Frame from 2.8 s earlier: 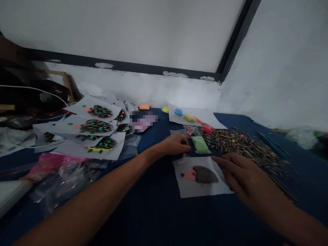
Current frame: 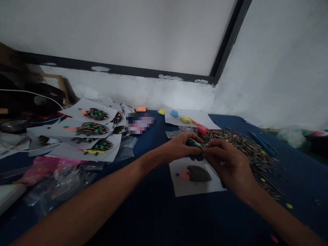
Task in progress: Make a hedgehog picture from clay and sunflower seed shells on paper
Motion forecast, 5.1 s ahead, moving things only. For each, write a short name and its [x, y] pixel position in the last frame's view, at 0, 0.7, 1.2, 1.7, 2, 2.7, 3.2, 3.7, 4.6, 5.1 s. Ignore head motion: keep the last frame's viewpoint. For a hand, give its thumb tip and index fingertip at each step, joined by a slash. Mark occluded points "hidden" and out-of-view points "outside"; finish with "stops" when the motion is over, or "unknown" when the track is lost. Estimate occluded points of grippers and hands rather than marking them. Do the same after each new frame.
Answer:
bag of dark teal clay: [194, 149] [189, 153] [189, 162] [186, 159] [186, 160] [185, 161] [184, 160] [181, 157] [177, 155] [177, 156]
small dark teal clay piece: hidden [213, 141] [212, 145] [212, 148] [208, 148] [206, 151] [204, 151] [203, 155] [205, 180] [201, 182]
left hand: [204, 151]/[204, 145] [201, 146]/[204, 145] [217, 153]/[211, 162] [209, 147]/[206, 156] [211, 150]/[205, 158] [211, 152]/[206, 161] [209, 153]/[204, 158] [201, 150]/[198, 155] [192, 149]/[191, 152] [192, 149]/[190, 153]
right hand: [206, 154]/[202, 155] [217, 145]/[215, 147] [206, 150]/[207, 147] [211, 148]/[218, 153] [214, 147]/[210, 149] [206, 154]/[205, 153] [206, 154]/[203, 153] [209, 154]/[210, 156] [211, 181]/[208, 186] [208, 180]/[204, 182]

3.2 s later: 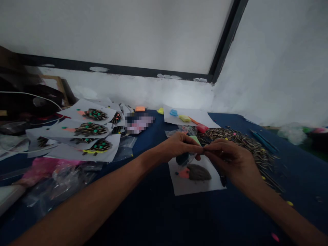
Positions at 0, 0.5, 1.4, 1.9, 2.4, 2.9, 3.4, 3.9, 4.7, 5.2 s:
bag of dark teal clay: [183, 159] [180, 156] [177, 154] [177, 155] [177, 155] [177, 155] [178, 160] stops
small dark teal clay piece: [203, 150] [202, 153] [205, 178] [202, 180] [200, 180] [200, 182] stops
left hand: [208, 151]/[204, 157] [201, 148]/[198, 153] [191, 147]/[191, 151] [191, 148]/[190, 151] [191, 148]/[189, 151] [191, 148]/[190, 151] [191, 154]/[190, 158] [190, 155]/[189, 158] [204, 156]/[201, 164] [203, 157]/[199, 165]
right hand: [205, 153]/[203, 151] [208, 152]/[209, 154] [211, 180]/[208, 185] [208, 178]/[204, 181] [206, 181]/[200, 179] [215, 191]/[202, 185] [218, 197]/[202, 191] [224, 203]/[205, 194] [203, 159]/[202, 158] [205, 164]/[206, 172]

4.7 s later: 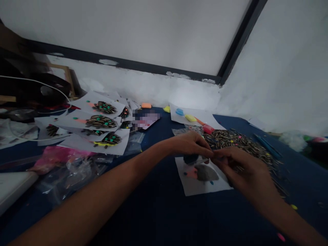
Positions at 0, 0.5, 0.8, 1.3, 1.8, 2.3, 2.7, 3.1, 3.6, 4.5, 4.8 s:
bag of dark teal clay: [190, 159] [189, 159] [183, 158] stops
small dark teal clay piece: [212, 156] [214, 160] [209, 180] [203, 181] stops
left hand: [217, 156]/[213, 163] [216, 157]/[210, 165] [197, 156]/[199, 159] [196, 158]/[197, 160] [196, 157]/[196, 159] [196, 158]/[196, 160] stops
right hand: [215, 159]/[213, 158] [218, 164]/[218, 172] [216, 182]/[208, 182] [211, 182]/[203, 181] [213, 185]/[202, 181] [211, 196]/[203, 182] [217, 198]/[205, 186] [227, 196]/[215, 189] [223, 198]/[211, 187] [229, 200]/[215, 190] [224, 198]/[211, 188]

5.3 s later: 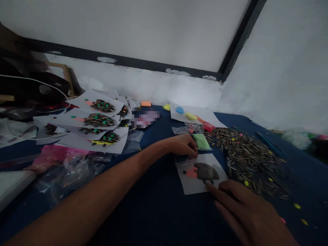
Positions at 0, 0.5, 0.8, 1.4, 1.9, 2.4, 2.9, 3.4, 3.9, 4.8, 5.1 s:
bag of dark teal clay: [182, 158] [182, 158] [183, 158] [182, 158] [184, 155] [199, 142] [208, 135] [223, 126] [209, 139] [187, 128] [187, 128]
left hand: [196, 157]/[197, 160] [197, 157]/[197, 159] [197, 157]/[197, 159] [196, 157]/[197, 159] [204, 150]/[197, 154] [211, 136]/[207, 139] [216, 133]/[213, 131] [185, 157]/[184, 155] [185, 160]/[186, 160] [191, 151]/[195, 153] [191, 151]/[194, 154]
right hand: [222, 200]/[206, 186] [218, 200]/[205, 186] [218, 201]/[205, 188] [225, 200]/[212, 187] [220, 170]/[220, 182] [214, 137]/[217, 148] [217, 137]/[222, 150] [233, 128]/[231, 141] [219, 135]/[219, 142] [211, 128]/[210, 132] [224, 151]/[236, 158]

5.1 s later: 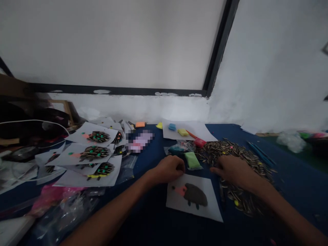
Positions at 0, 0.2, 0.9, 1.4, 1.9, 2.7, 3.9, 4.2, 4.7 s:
bag of light green clay: [193, 161] [193, 161] [189, 156] stops
sunflower seed shell: hidden hidden hidden hidden [207, 162] [190, 181] stops
left hand: [180, 173]/[184, 175] [183, 168]/[186, 170] [182, 164]/[189, 158] [184, 176]/[184, 173] stops
right hand: [212, 167]/[223, 175] [215, 173]/[223, 176] [224, 161]/[221, 162] [213, 165]/[214, 168] [209, 163]/[208, 166] [193, 178]/[189, 183] [193, 180]/[188, 187] [208, 162]/[206, 164] [209, 163]/[206, 164]

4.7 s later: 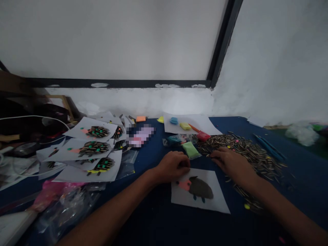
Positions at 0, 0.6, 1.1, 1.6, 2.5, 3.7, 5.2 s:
sunflower seed shell: [210, 156] [201, 170] [194, 178] [193, 180] [193, 180] [193, 180] hidden
sunflower seed shell: hidden hidden hidden hidden hidden [207, 159] [192, 177]
right hand: [213, 157]/[210, 159] [204, 169]/[203, 176] [203, 179]/[191, 179] [197, 181]/[189, 181] [221, 156]/[217, 157] [210, 162]/[207, 163] [203, 180]/[192, 180]

